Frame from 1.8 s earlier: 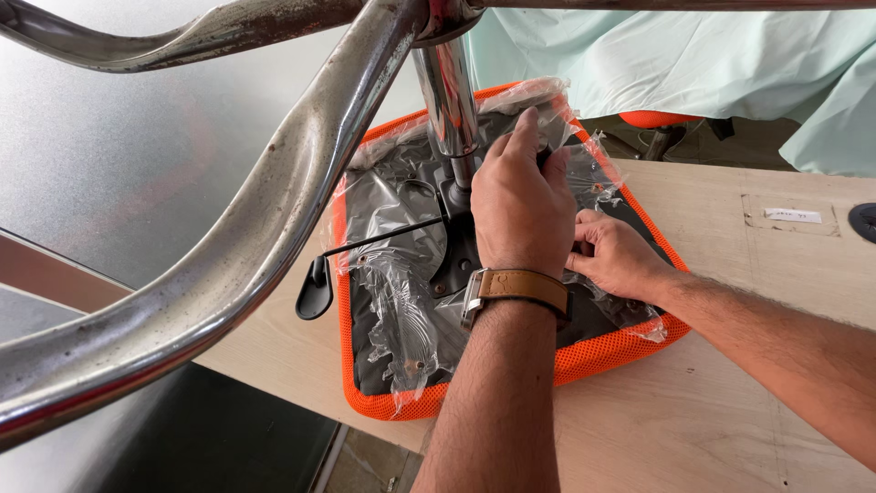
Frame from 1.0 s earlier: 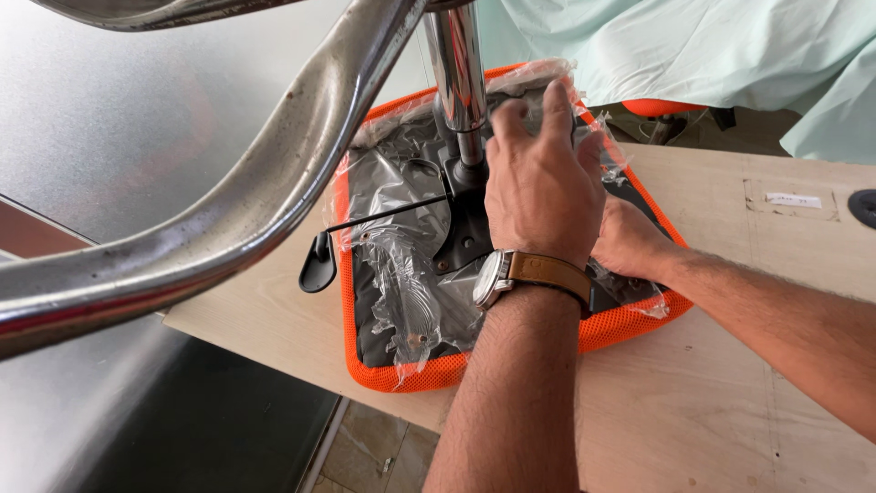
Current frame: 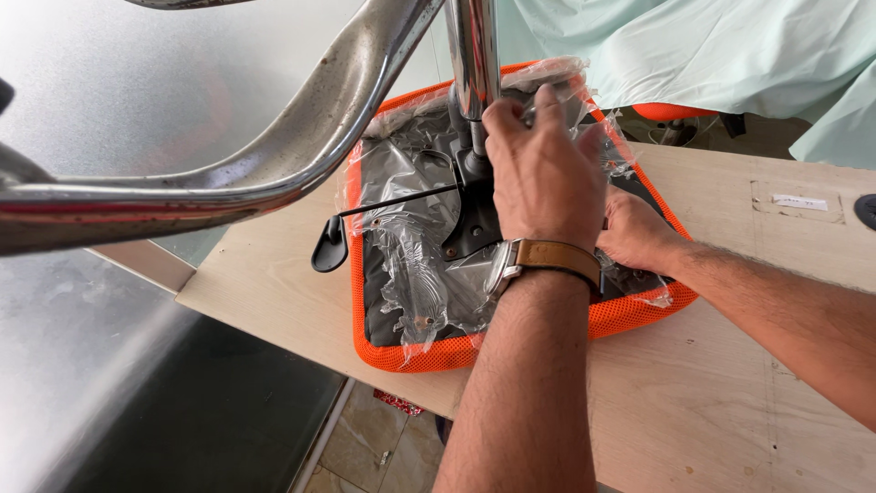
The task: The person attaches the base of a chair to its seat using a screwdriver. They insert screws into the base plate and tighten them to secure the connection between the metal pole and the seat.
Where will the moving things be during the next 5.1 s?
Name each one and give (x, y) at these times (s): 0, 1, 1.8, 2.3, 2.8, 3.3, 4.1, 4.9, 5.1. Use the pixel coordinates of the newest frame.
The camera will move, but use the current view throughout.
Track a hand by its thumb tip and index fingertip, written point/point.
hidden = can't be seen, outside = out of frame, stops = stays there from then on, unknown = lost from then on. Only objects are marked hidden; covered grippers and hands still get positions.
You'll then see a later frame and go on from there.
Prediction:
red and black screwdriver: hidden hidden hidden hidden hidden hidden (573, 143) (565, 137) (581, 165)
left hand: (589, 134)/(542, 91) (598, 117)/(558, 80) (560, 140)/(580, 90) (569, 126)/(566, 87) (592, 142)/(556, 76) (567, 155)/(564, 102) (583, 143)/(558, 69) (592, 131)/(553, 98) (613, 148)/(571, 116)
right hand: (573, 237)/(575, 209) (573, 237)/(575, 218) (573, 238)/(572, 228) (572, 240)/(575, 227) (576, 245)/(581, 227) (573, 243)/(581, 229) (571, 242)/(576, 219) (615, 282)/(610, 243) (634, 295)/(639, 264)

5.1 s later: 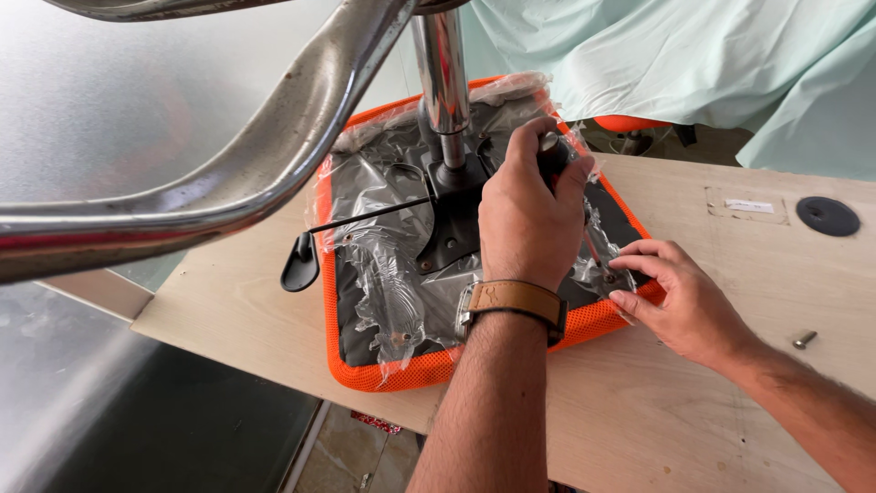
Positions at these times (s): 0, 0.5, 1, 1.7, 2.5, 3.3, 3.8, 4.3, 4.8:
red and black screwdriver: (558, 171) (597, 175) (620, 176) (665, 144) hidden hidden hidden hidden hidden
left hand: (588, 155)/(548, 125) (625, 171)/(590, 128) (650, 178)/(621, 124) (682, 149)/(664, 128) (674, 153)/(652, 105) (644, 176)/(603, 191) (666, 161)/(619, 169) (715, 149)/(683, 136) (688, 146)/(654, 151)

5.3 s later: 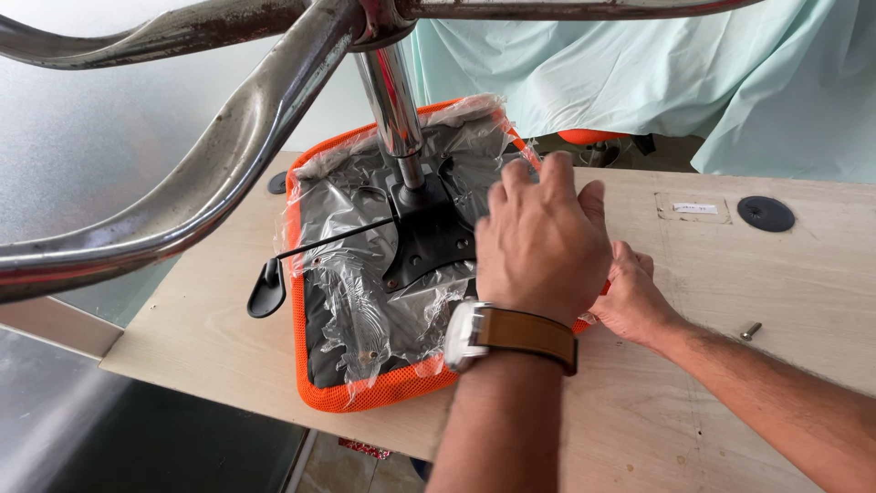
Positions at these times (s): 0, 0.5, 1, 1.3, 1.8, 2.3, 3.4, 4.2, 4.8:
red and black screwdriver: hidden hidden hidden (541, 260) (552, 208) (548, 208) hidden (538, 212) (544, 206)
left hand: (592, 182)/(559, 172) (590, 189)/(575, 138) (589, 154)/(582, 140) (533, 203)/(511, 236) (567, 205)/(542, 221) (561, 206)/(531, 227) (587, 174)/(563, 168) (569, 178)/(543, 196) (580, 169)/(550, 174)
right hand: (565, 305)/(588, 256) (568, 313)/(586, 259) (565, 308)/(572, 274) (566, 307)/(570, 288) stops

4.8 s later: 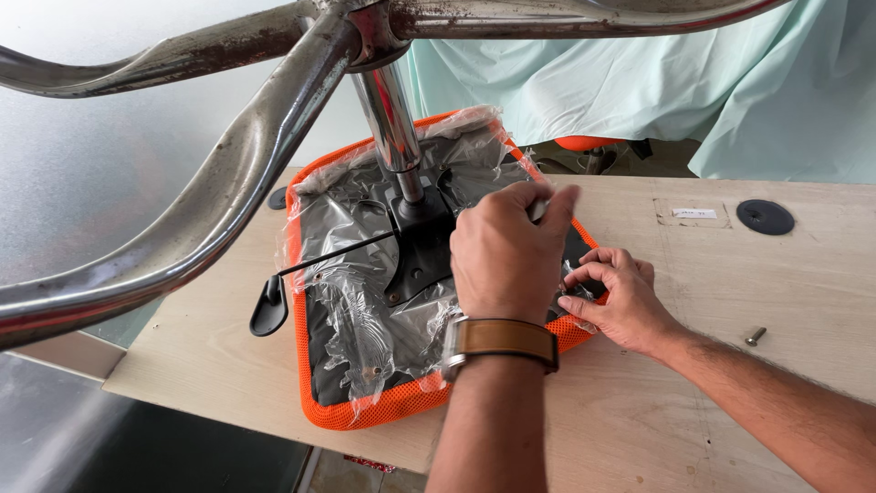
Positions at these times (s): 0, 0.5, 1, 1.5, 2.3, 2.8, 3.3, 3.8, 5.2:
red and black screwdriver: (538, 215) (569, 228) (573, 216) (558, 208) (543, 216) (535, 220) (542, 219) (549, 217) (579, 207)
left hand: (573, 178)/(544, 183) (605, 222)/(595, 185) (610, 201)/(597, 169) (583, 197)/(580, 163) (598, 192)/(558, 232) (559, 179)/(560, 204) (599, 210)/(561, 230) (589, 193)/(577, 202) (621, 202)/(585, 163)
right hand: (563, 308)/(570, 289) (565, 308)/(580, 271) (564, 318)/(573, 276) (561, 310)/(570, 271) (566, 317)/(574, 291) (563, 312)/(573, 279) (571, 321)/(575, 289) (565, 311)/(574, 281) (567, 315)/(574, 276)

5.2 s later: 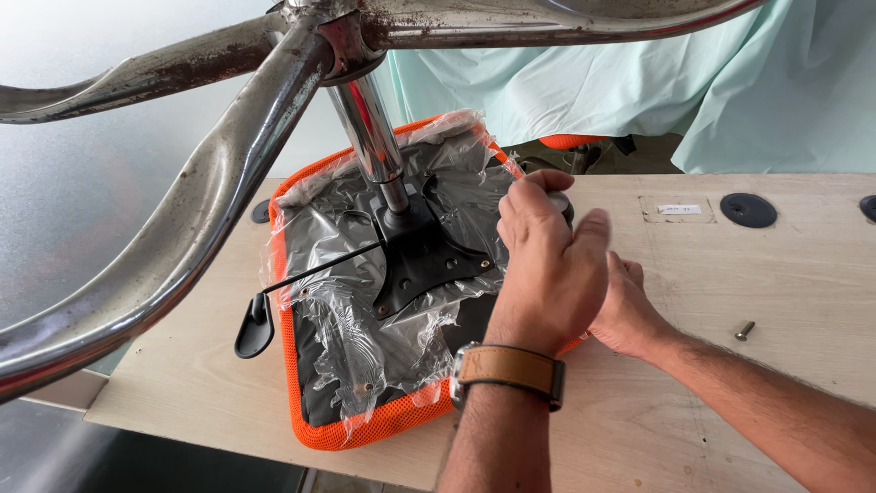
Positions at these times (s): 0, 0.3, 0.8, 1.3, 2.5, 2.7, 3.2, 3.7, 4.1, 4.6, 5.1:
red and black screwdriver: (561, 212) (532, 232) (538, 219) (534, 214) (523, 252) (519, 260) (502, 238) (505, 237) (510, 247) (518, 266) (518, 234)
left hand: (603, 206)/(565, 169) (552, 218)/(523, 229) (563, 210)/(540, 228) (546, 217)/(519, 225) (531, 191)/(527, 165) (512, 222)/(490, 258) (523, 226)/(494, 251) (522, 215)/(499, 235) (535, 220)/(512, 236) (509, 229)/(478, 222) (540, 223)/(501, 243)

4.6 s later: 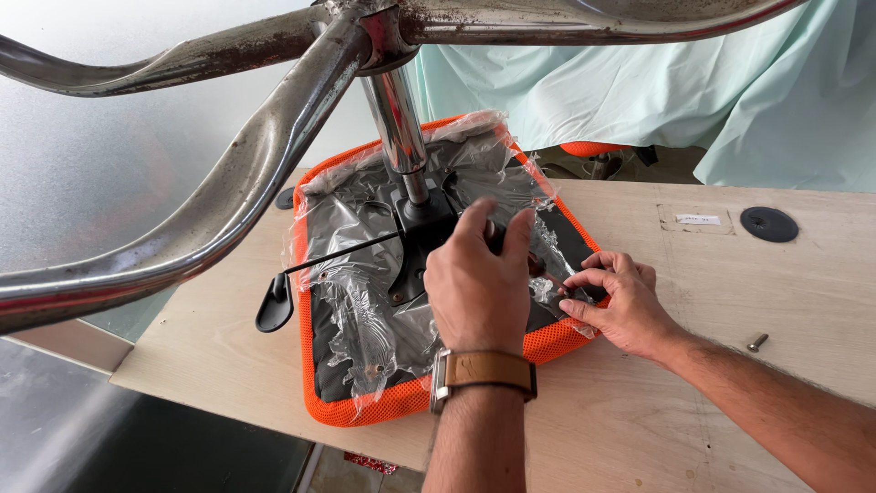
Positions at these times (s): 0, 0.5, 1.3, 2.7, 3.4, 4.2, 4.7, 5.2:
red and black screwdriver: (528, 259) (530, 228) (630, 194) (620, 223) (619, 227) (658, 238) (708, 310) (572, 289)
left hand: (522, 221)/(492, 215) (553, 218)/(513, 237) (669, 176)/(613, 139) (561, 296)/(555, 287) (558, 297)/(555, 287) (556, 293)/(557, 287) (572, 291)/(554, 294) (549, 292)/(545, 287)
right hand: (561, 309)/(568, 291) (563, 308)/(568, 291) (564, 295)/(573, 252) (647, 201)/(672, 161) (643, 195)/(673, 155) (724, 185)/(733, 179) (665, 235)/(666, 230) (559, 311)/(557, 288)

